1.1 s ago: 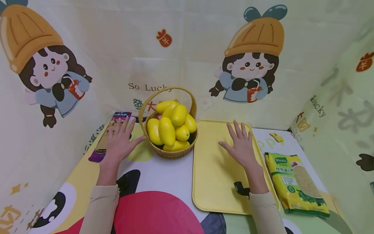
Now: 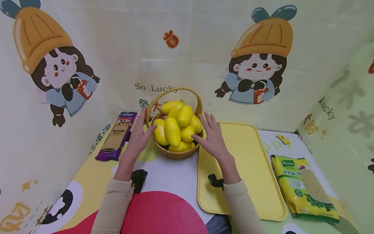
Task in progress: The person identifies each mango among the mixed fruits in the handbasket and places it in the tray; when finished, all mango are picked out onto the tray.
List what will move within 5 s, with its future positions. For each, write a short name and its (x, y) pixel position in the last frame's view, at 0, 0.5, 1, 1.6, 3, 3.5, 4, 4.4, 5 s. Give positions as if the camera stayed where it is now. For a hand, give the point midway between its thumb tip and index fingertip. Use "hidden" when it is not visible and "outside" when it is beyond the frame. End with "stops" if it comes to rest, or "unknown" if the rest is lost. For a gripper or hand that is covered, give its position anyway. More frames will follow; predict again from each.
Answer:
yellow mango: (185, 116) (185, 116) (183, 116) (184, 116) (217, 117) (212, 136) (209, 132) (208, 130) (207, 129)
right hand: (195, 125) (184, 122) (181, 120) (182, 119) (228, 115) (219, 123) (210, 130) (209, 128) (213, 124)

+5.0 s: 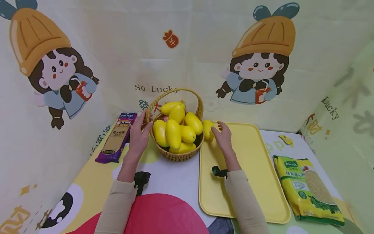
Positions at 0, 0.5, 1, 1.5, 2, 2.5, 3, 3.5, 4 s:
yellow mango: (173, 134) (173, 134) (173, 134) (173, 134) (173, 129) (176, 126) (206, 114) (223, 120) (230, 134)
right hand: (214, 124) (202, 121) (174, 135) (168, 139) (174, 135) (180, 129) (211, 116) (230, 119) (238, 128)

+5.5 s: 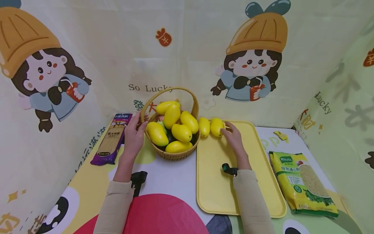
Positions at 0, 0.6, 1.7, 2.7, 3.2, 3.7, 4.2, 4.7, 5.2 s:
yellow mango: (182, 133) (182, 133) (180, 134) (192, 126) (206, 119) (222, 118) (231, 121) (233, 128) (231, 129)
right hand: (224, 125) (214, 119) (177, 134) (192, 127) (207, 120) (225, 117) (234, 120) (236, 127) (236, 128)

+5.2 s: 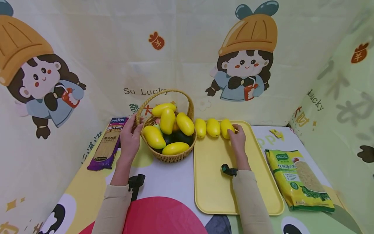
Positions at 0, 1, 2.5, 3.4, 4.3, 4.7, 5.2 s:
yellow mango: (185, 124) (185, 124) (181, 124) (182, 124) (190, 123) (194, 124) (201, 125)
right hand: (232, 127) (225, 121) (182, 128) (184, 126) (192, 124) (196, 126) (205, 125)

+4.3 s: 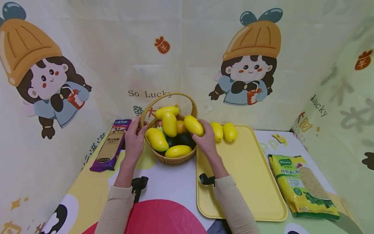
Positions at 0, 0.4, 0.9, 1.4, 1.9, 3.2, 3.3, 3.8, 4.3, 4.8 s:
yellow mango: (194, 126) (198, 126) (205, 127) (226, 123) (241, 127) (244, 133) stops
right hand: (195, 127) (200, 129) (208, 128) (229, 126) (244, 128) (250, 132) (250, 131) (232, 126) (211, 130) (187, 139)

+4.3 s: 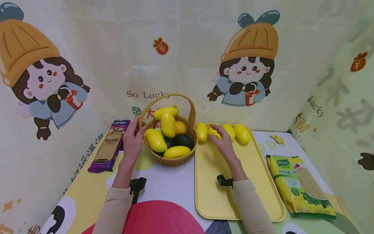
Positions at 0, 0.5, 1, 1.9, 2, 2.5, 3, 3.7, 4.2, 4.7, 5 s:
yellow mango: (177, 152) (177, 152) (175, 152) (173, 152) (173, 152) (172, 150) (174, 148) (187, 138) (199, 136) (206, 148) (207, 151)
right hand: (209, 130) (185, 140) (172, 150) (173, 154) (173, 154) (172, 150) (174, 150) (189, 136) (203, 134) (209, 144) (210, 146)

